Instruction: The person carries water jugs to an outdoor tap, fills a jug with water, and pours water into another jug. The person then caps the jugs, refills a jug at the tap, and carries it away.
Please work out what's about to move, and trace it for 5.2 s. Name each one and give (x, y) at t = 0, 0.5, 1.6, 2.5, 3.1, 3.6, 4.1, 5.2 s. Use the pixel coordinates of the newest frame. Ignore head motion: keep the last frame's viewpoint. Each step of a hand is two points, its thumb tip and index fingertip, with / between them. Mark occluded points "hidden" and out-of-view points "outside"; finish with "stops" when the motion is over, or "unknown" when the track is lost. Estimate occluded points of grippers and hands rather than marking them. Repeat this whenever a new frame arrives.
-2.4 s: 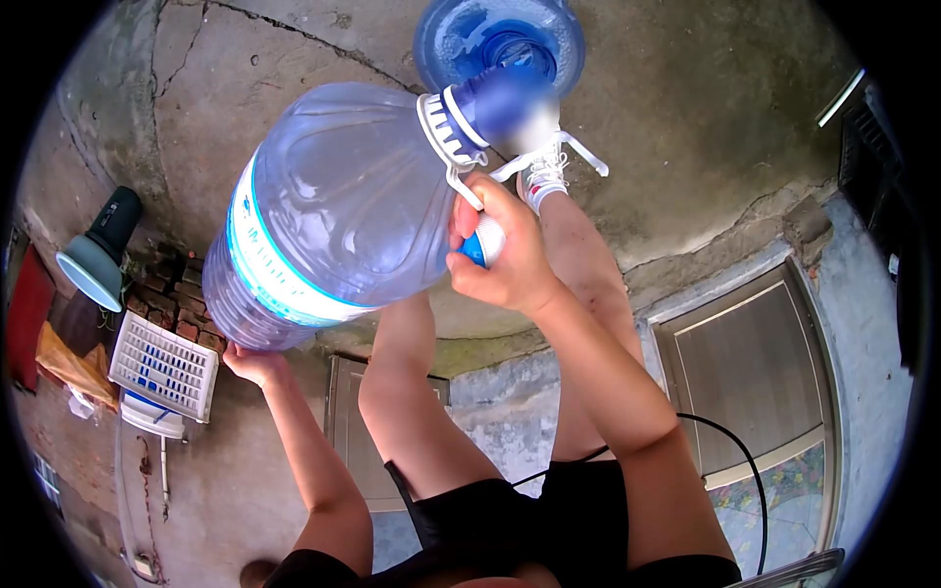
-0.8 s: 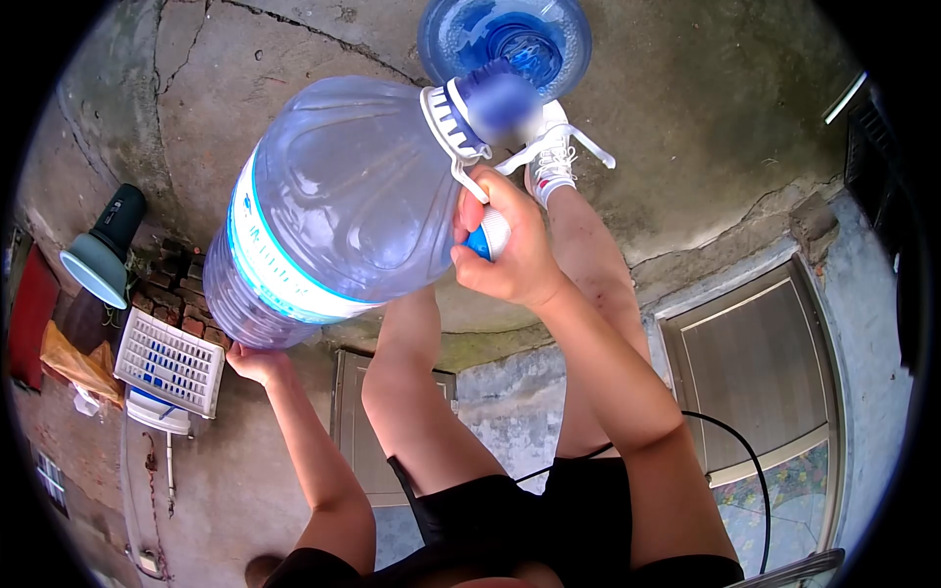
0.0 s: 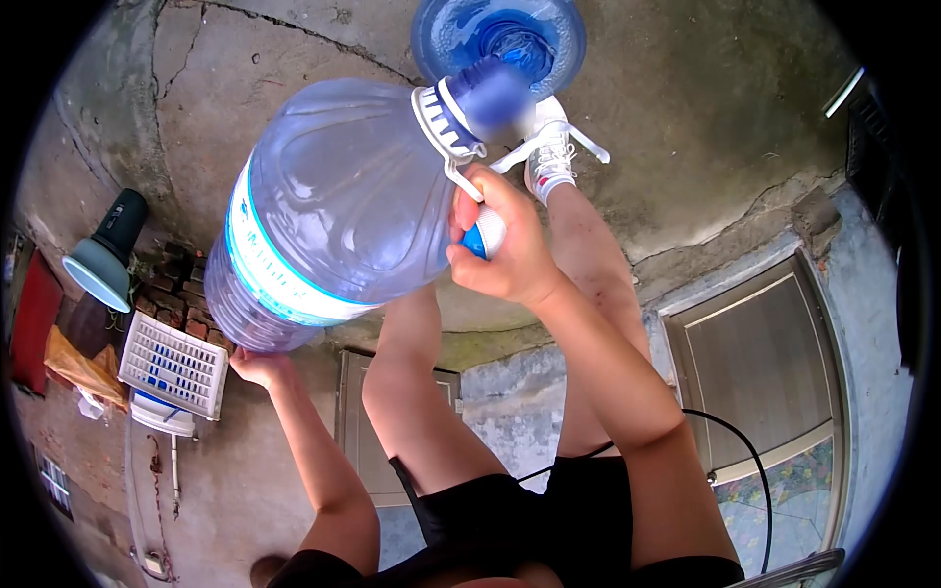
large clear water jug with label: (340, 209) (338, 205) (336, 203) (380, 193) (429, 154) (436, 172) (338, 249) (342, 255)
blue jug cap: (473, 241) (476, 237) (472, 236) (461, 245) (394, 283) (350, 340) (349, 384) (338, 459)
white jug cap: (491, 229) (493, 225) (492, 223) (484, 220) (405, 273) (354, 333) (352, 378) (349, 469)
left hand: (233, 348)/(239, 319) (230, 347)/(236, 317) (224, 347)/(228, 319) (260, 307)/(265, 298) (309, 215)/(320, 206) (337, 198)/(354, 192) (387, 360)/(387, 351) (454, 526)/(456, 528)
right hand: (454, 254)/(475, 225) (455, 248)/(477, 222) (453, 245)/(476, 218) (461, 235)/(471, 213) (399, 284)/(394, 261) (350, 349)/(349, 328) (348, 390)/(340, 373) (310, 446)/(315, 437)

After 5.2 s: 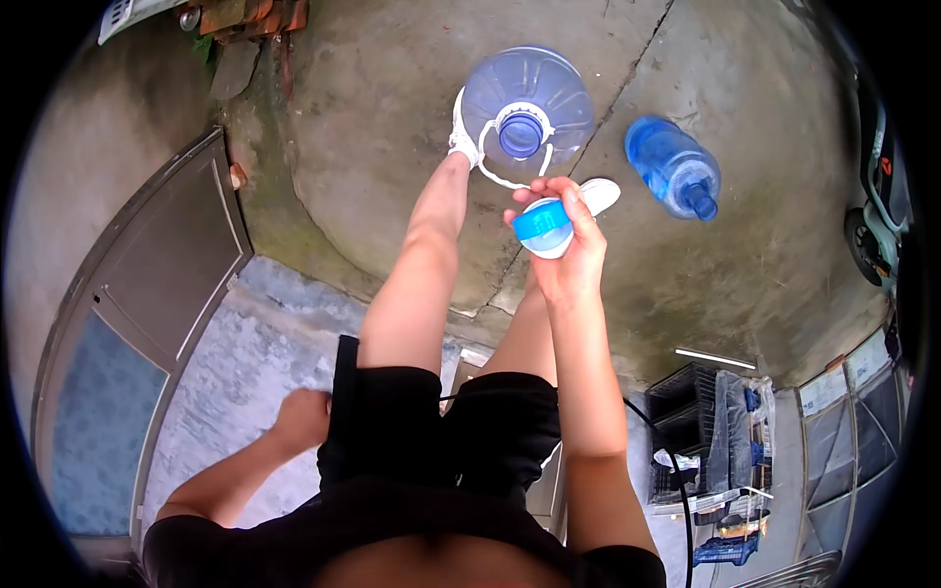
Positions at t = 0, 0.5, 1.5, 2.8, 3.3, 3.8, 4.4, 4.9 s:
blue jug cap: (541, 223) (521, 209) (668, 286) (715, 213) stops
white jug cap: (550, 244) (528, 238) hidden (517, 147) (514, 139) (521, 137) (534, 148) (538, 146)
left hand: (343, 406)/(329, 412) (473, 292)/(451, 252) (575, 302)/(580, 249) (538, 167)/(516, 130) (528, 160)/(511, 124) (529, 161)/(531, 125) (537, 168)/(557, 130) (533, 168)/(559, 132)
right hand: (574, 192)/(549, 184) (570, 190)/(538, 178) (595, 304)/(633, 263) (710, 201)/(727, 219) (718, 212)/(721, 224) (701, 216)/(729, 202) (727, 209)/(720, 212) (704, 220)/(706, 225)

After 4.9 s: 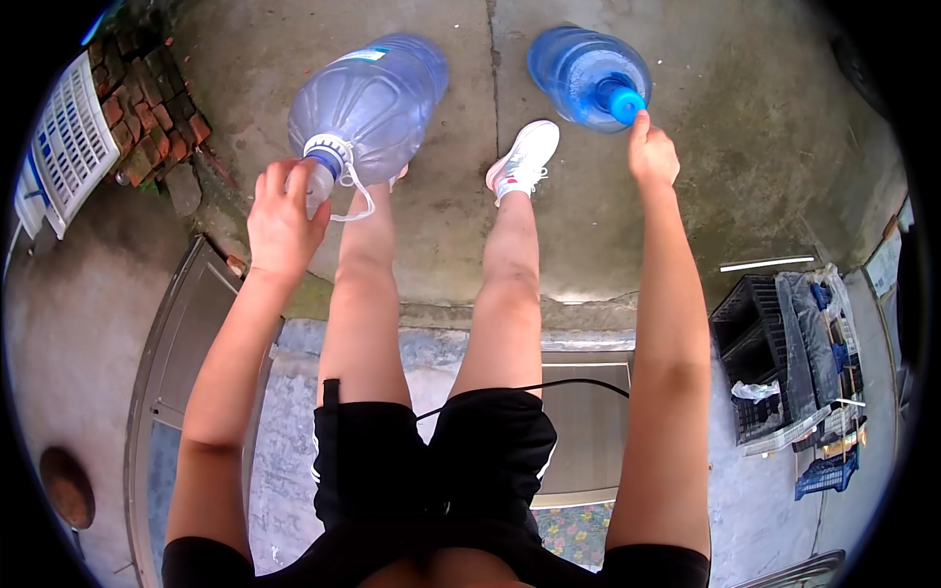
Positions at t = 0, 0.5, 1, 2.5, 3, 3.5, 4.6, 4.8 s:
blue water jug: (590, 78) (590, 78) (590, 78) (590, 78) (595, 53) (612, 121) hidden hidden
blue jug cap: (628, 106) (628, 103) (623, 104) (645, 17) stops
left hand: (326, 203)/(311, 162) (315, 199)/(303, 171) (325, 205)/(311, 161) (319, 212)/(303, 196) (353, 217)/(349, 211) (278, 356)/(275, 349) unknown
right hand: (631, 119)/(645, 123) (612, 95)/(635, 126) (620, 88)/(646, 115) (575, 132)/(595, 131) (578, 80)/(589, 72) (635, 191)/(644, 183) unknown

